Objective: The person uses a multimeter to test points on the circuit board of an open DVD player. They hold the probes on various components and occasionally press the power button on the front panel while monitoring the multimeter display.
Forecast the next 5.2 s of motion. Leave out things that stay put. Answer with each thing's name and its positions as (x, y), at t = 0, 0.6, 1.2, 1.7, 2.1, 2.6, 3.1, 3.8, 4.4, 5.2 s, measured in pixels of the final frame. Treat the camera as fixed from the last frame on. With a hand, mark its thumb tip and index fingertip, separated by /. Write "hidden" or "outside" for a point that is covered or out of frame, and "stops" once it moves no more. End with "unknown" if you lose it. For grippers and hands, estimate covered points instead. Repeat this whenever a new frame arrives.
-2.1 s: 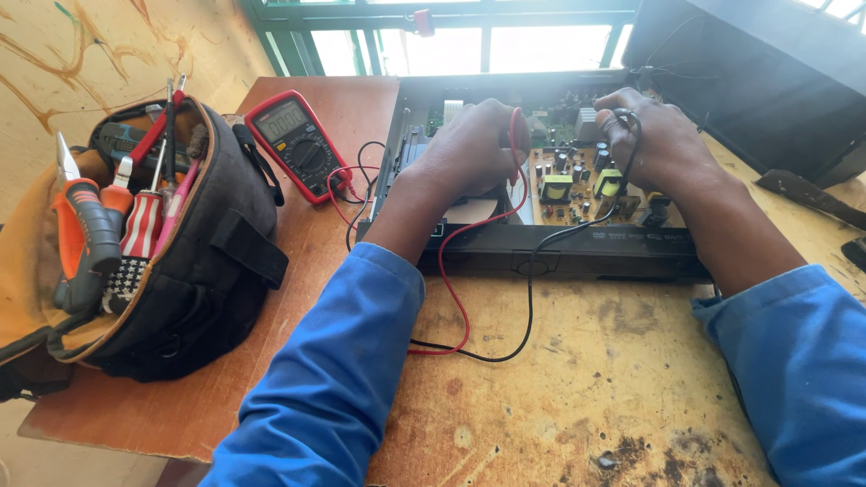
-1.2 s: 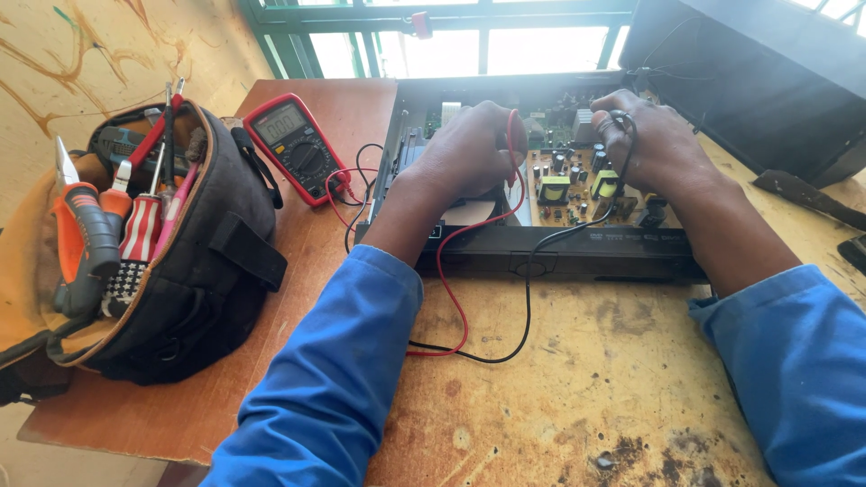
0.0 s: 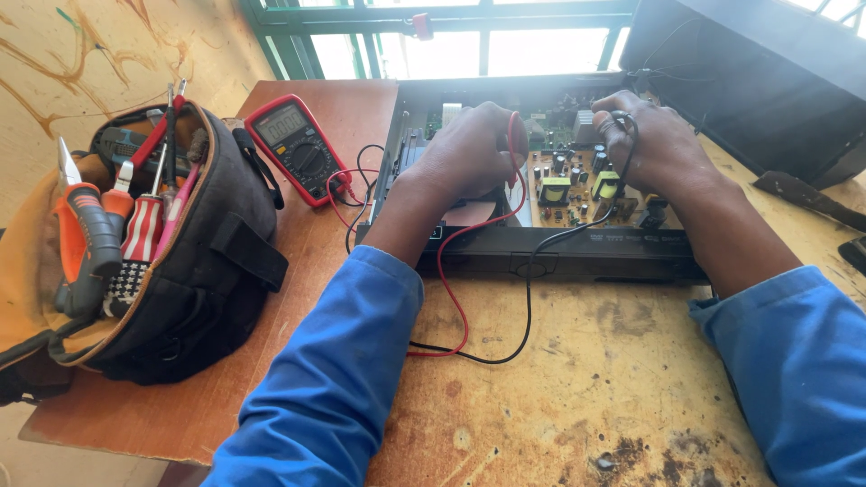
black multimeter probe: (618, 123) (618, 123) (624, 115) (626, 115) (626, 115) (624, 114) (624, 88) (590, 112) (584, 120) (586, 120)
left hand: (503, 150)/(515, 176) (497, 163)/(511, 172) (498, 165)/(515, 177) (497, 165)/(514, 178) (498, 165)/(514, 178) (501, 158)/(512, 177) (504, 149)/(514, 176) (511, 140)/(510, 172) (503, 161)/(519, 174) (523, 166)/(527, 159)
right hand: (603, 115)/(597, 110) (602, 115)/(597, 109) (608, 109)/(603, 110) (607, 107)/(603, 111) (607, 107)/(603, 111) (607, 106)/(602, 111) (618, 89)/(591, 112) (561, 119)/(555, 170) (548, 146)/(557, 168) (542, 133)/(557, 158)

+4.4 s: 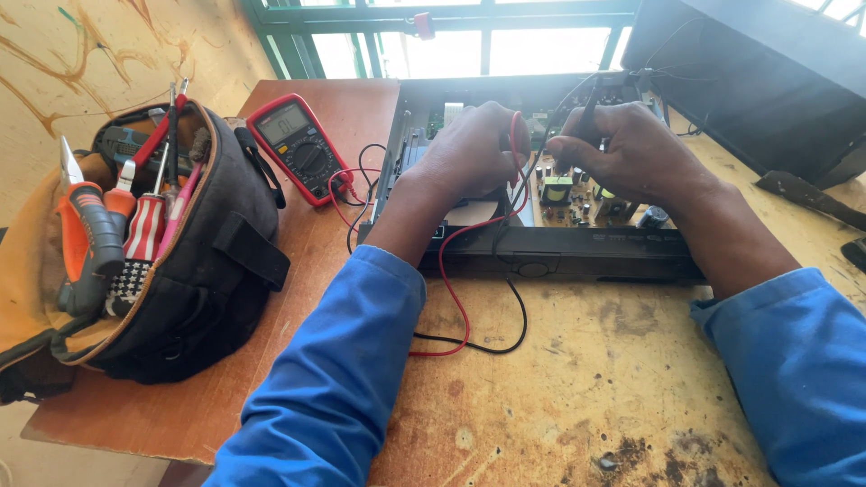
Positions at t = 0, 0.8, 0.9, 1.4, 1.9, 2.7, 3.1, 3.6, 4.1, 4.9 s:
left hand: (504, 160)/(520, 174) (524, 165)/(528, 158) stops

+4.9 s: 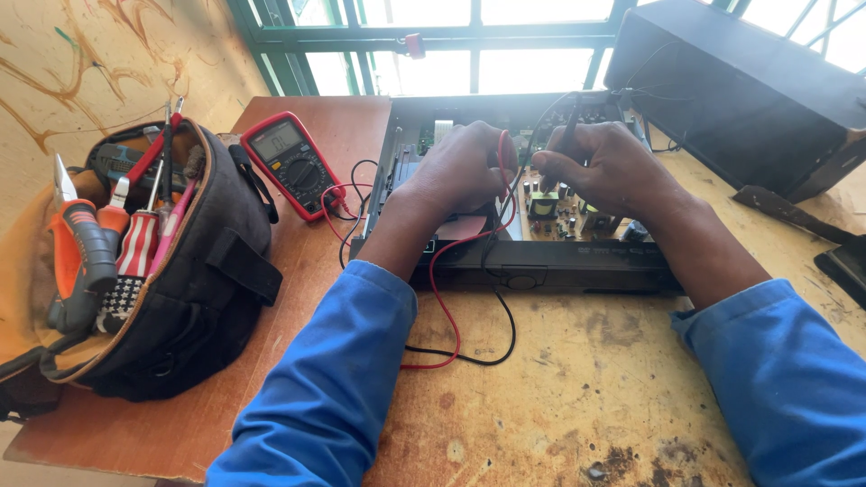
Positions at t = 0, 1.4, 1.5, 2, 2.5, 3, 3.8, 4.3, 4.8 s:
black multimeter probe: (568, 134) (568, 133) (567, 134) (568, 134) (567, 134) (568, 135) (573, 131) (633, 100) (617, 126)
left hand: (510, 178)/(513, 173) (514, 180)/(514, 174) (512, 179)/(514, 174) (509, 178)/(513, 173) (511, 179)/(514, 175) (510, 180)/(515, 175) (511, 179)/(513, 175) (488, 173)/(506, 190) (508, 181)/(511, 177)
right hand: (530, 150)/(543, 174) (530, 149)/(542, 172) (530, 149)/(544, 172) (530, 150)/(543, 174) (530, 150)/(542, 173) (529, 152)/(544, 175) (529, 146)/(544, 174) (600, 96)/(599, 113) (596, 123)/(592, 123)

